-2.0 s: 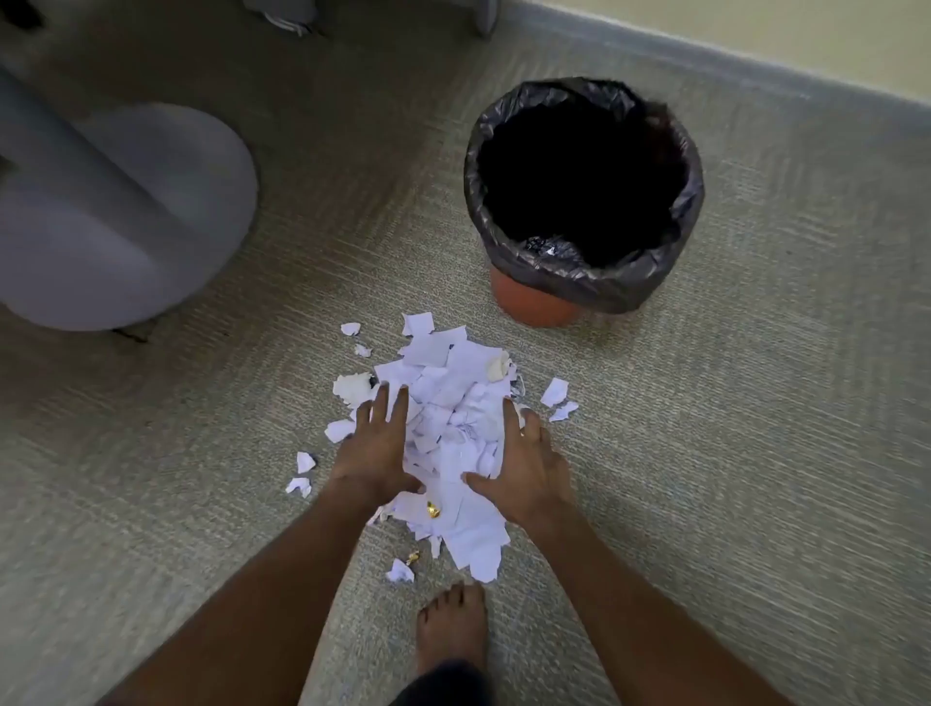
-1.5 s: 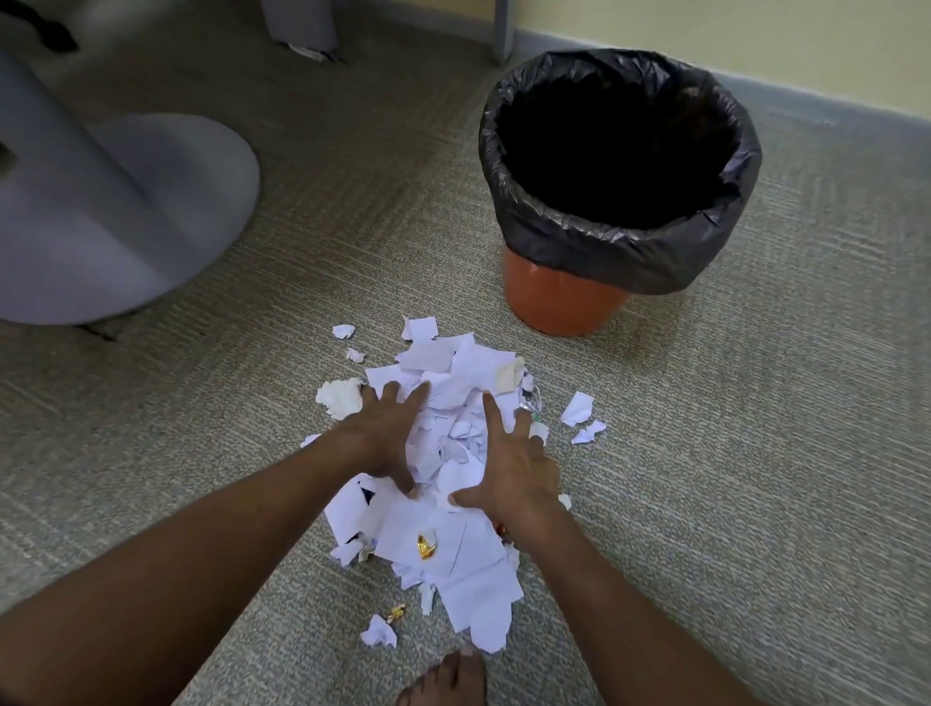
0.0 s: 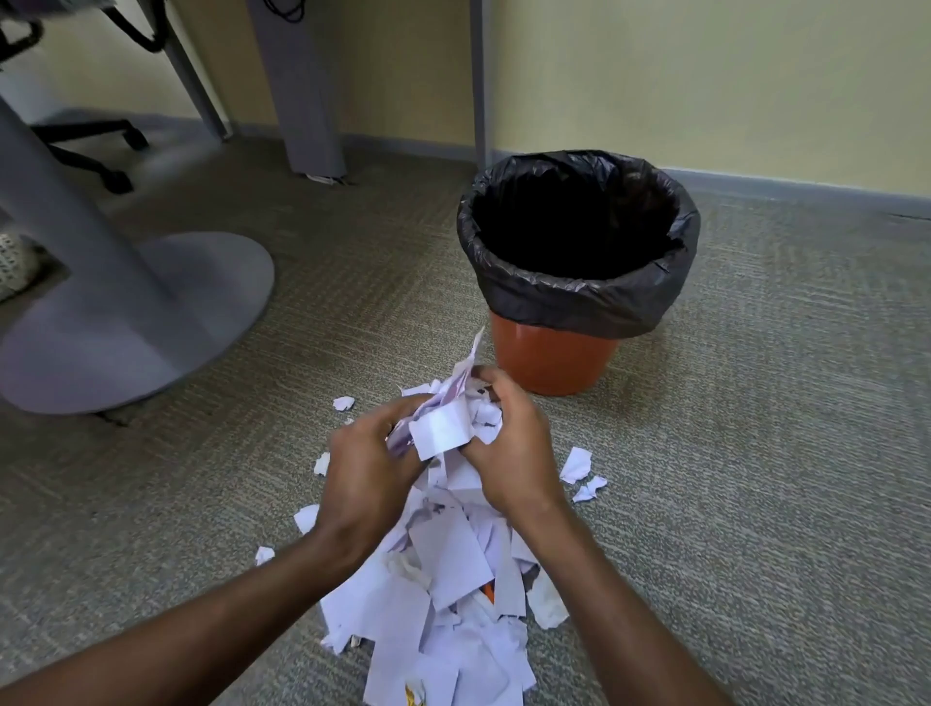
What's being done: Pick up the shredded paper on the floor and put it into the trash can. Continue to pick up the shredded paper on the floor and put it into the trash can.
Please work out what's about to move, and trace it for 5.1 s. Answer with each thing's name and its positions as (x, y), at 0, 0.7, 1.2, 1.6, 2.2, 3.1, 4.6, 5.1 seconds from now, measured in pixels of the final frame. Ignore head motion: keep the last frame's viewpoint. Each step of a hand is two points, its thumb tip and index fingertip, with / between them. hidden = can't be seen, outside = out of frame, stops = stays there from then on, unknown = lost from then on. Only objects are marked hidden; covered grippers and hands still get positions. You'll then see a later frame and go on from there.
bunch of torn white paper: (448, 416) (557, 161) (579, 252) hidden hidden hidden hidden hidden
bunch of torn white paper: hidden (465, 446) (465, 446) (465, 446) (465, 446) (464, 442) (464, 433) (437, 411)
left hand: (437, 437)/(441, 397) (557, 181)/(541, 163) (579, 268)/(559, 252) (563, 239)/(552, 205) (411, 299)/(381, 214) (431, 459)/(413, 398) (447, 455)/(453, 402) (422, 434)/(423, 374)
right hand: (443, 417)/(465, 369) (564, 180)/(581, 127) (576, 263)/(591, 240) (571, 251)/(571, 210) (431, 294)/(424, 215) (465, 470)/(506, 403) (462, 446)/(475, 391) (438, 424)/(447, 355)

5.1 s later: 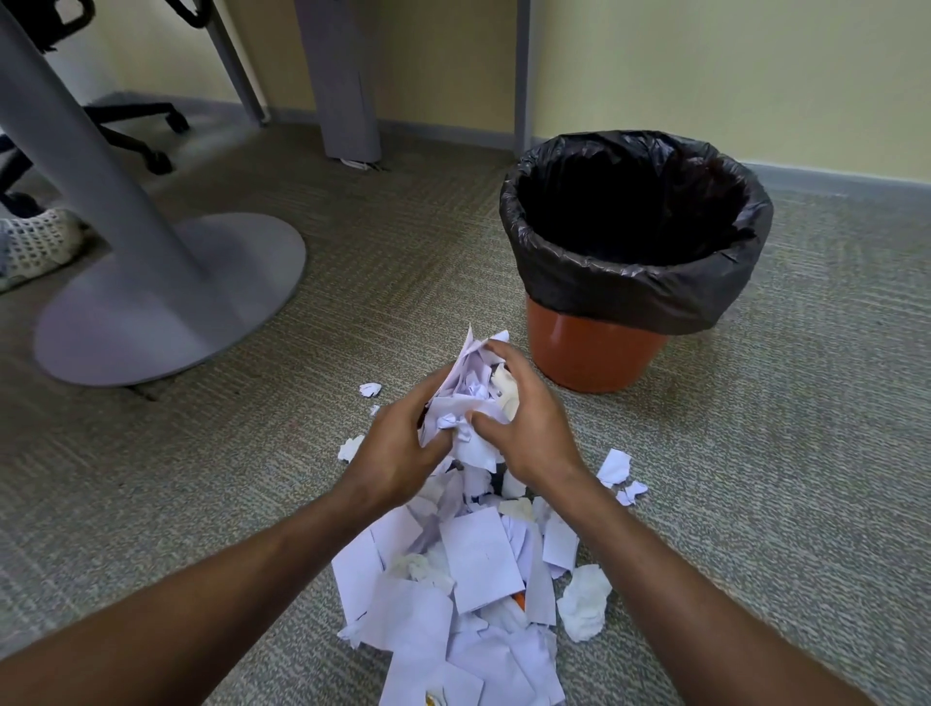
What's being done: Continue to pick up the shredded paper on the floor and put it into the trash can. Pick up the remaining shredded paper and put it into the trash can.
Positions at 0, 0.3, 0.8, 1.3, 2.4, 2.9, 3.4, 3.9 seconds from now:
bunch of torn white paper: (471, 400) (466, 335) (627, 109) (638, 186) hidden hidden hidden hidden
left hand: (456, 423)/(459, 359) (448, 374)/(453, 295) (600, 161)/(619, 49) (633, 215)/(649, 165) (619, 252)/(601, 176) (507, 364)/(497, 265) (446, 535)/(439, 436) (411, 570)/(431, 459)
right hand: (472, 414)/(486, 341) (475, 359)/(488, 276) (644, 129)/(683, 8) (648, 197)/(671, 131) (634, 236)/(645, 166) (532, 354)/(535, 266) (461, 539)/(479, 444) (472, 595)/(514, 488)

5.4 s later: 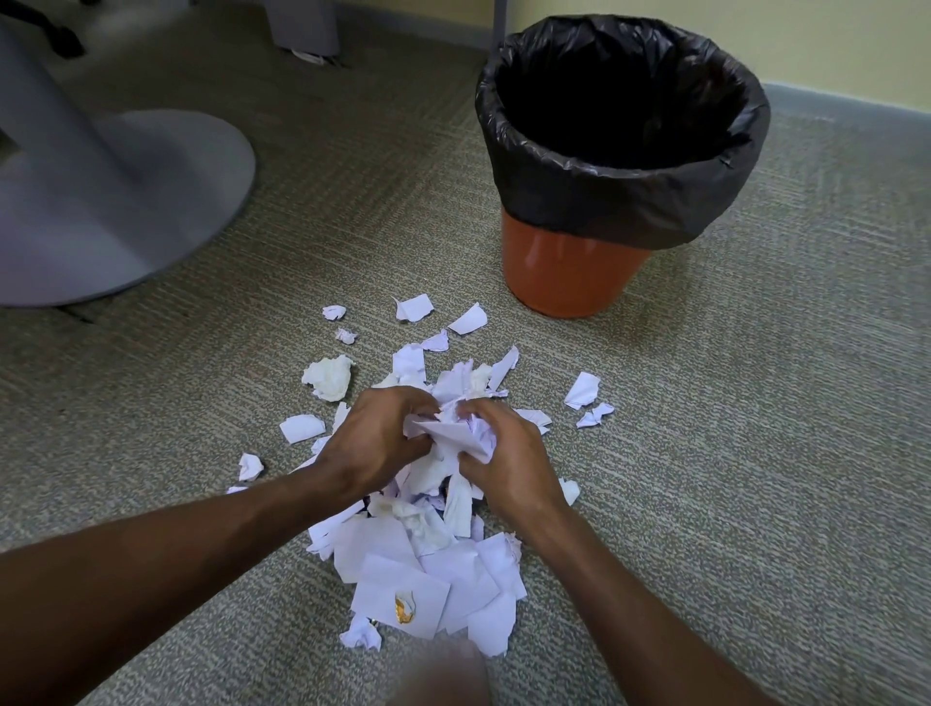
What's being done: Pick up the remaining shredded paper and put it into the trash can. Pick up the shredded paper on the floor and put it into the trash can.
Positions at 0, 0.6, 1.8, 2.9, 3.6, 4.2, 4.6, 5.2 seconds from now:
bunch of torn white paper: (451, 429) (471, 387) outside hidden hidden hidden hidden hidden
left hand: (422, 440)/(440, 421) (448, 388)/(473, 376) outside (606, 121)/(590, 71) (402, 123)/(348, 42) (345, 317)/(327, 270) (339, 316)/(333, 313) (348, 402)/(348, 335)
right hand: (467, 455)/(460, 412) (485, 396)/(486, 346) outside (602, 142)/(640, 60) (394, 168)/(388, 25) (401, 317)/(424, 255) (411, 309)/(438, 283) (380, 380)/(395, 327)

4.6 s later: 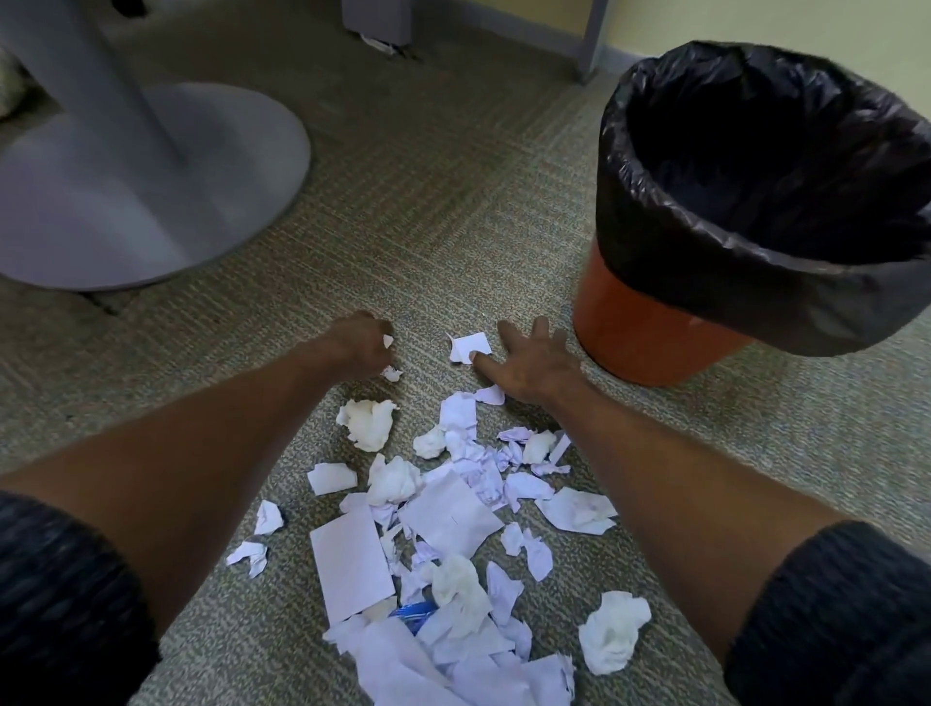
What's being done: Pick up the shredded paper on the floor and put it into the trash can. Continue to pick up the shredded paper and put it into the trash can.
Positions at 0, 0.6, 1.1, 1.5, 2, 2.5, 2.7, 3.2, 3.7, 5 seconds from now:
bunch of crumpled paper scraps: (422, 405) (412, 417) (428, 433) (451, 420) (498, 354) (717, 141) (814, 109) (810, 172) hidden hidden
left hand: (388, 351)/(380, 344) (390, 464)/(394, 372) (398, 470)/(410, 410) (447, 463)/(445, 424) (514, 398)/(498, 318) (734, 209)/(768, 71) (828, 175)/(846, 74) (847, 201)/(804, 191) (820, 217)/(802, 136) (524, 467)/(475, 373)
right hand: (470, 356)/(500, 324) (428, 439)/(447, 371) (447, 470)/(452, 397) (465, 447)/(459, 421) (531, 373)/(517, 317) (774, 174)/(785, 77) (879, 144)/(884, 42) (825, 204)/(835, 166) (827, 203)/(858, 119) (522, 469)/(537, 351)

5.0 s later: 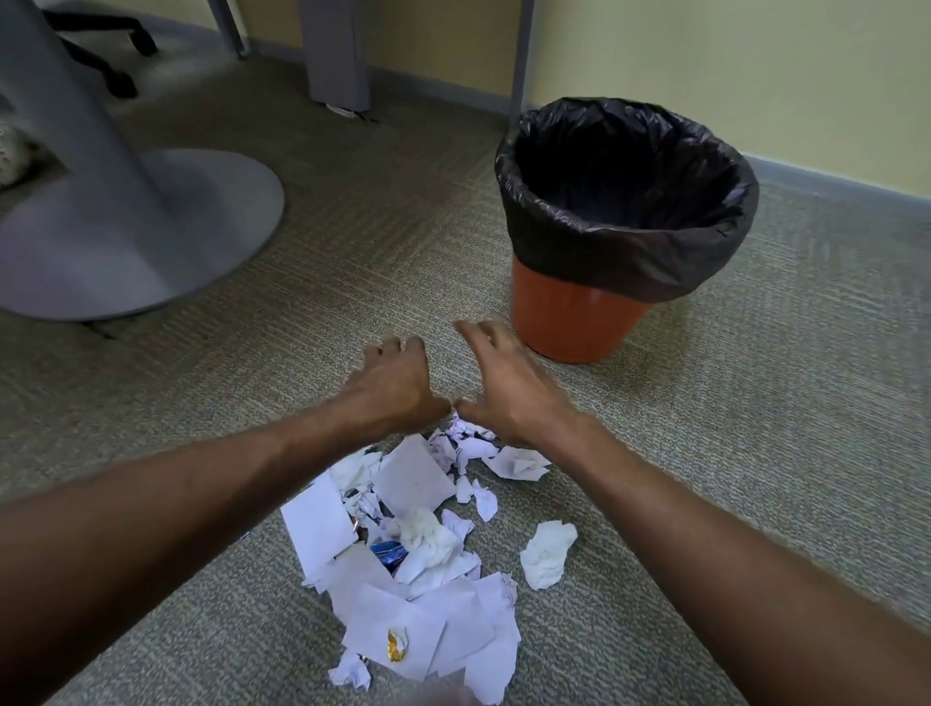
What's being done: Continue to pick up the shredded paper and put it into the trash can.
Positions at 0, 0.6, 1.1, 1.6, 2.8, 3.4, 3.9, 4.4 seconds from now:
bunch of crumpled paper scraps: (454, 459) (465, 452) (453, 461) (449, 459) (479, 387) (618, 87) (634, 147) (618, 201)
left hand: (457, 410)/(417, 345) (420, 500)/(421, 419) (419, 495)/(429, 424) (422, 485)/(425, 438) (472, 392)/(477, 375) (624, 93)/(629, 62) (638, 153)/(633, 130) (616, 202)/(607, 176)
right hand: (454, 410)/(459, 319) (505, 489)/(482, 386) (483, 489)/(460, 411) (461, 489)/(456, 422) (484, 409)/(493, 338) (647, 128)/(669, 9) (653, 161)/(668, 108) (621, 225)/(638, 159)

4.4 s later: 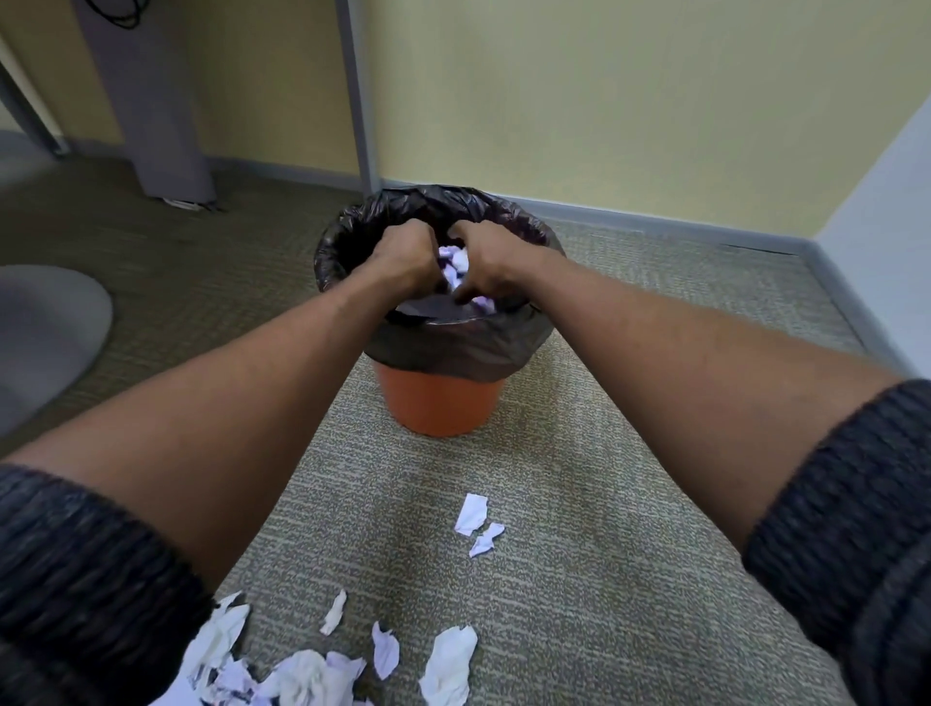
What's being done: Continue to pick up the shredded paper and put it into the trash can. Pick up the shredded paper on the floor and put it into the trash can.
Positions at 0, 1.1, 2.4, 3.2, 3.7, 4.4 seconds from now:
bunch of crumpled paper scraps: (208, 655) (208, 655) (189, 687) (220, 676) (255, 594) (377, 273)
left hand: (442, 286)/(431, 262) (179, 519)/(149, 434) outside/(160, 640) outside/(187, 690) (233, 617)/(226, 583) (346, 276)/(342, 239)
right hand: (452, 307)/(457, 241) (188, 550)/(187, 423) outside/(211, 602) outside/(219, 629) (247, 642)/(238, 575) (369, 312)/(367, 231)

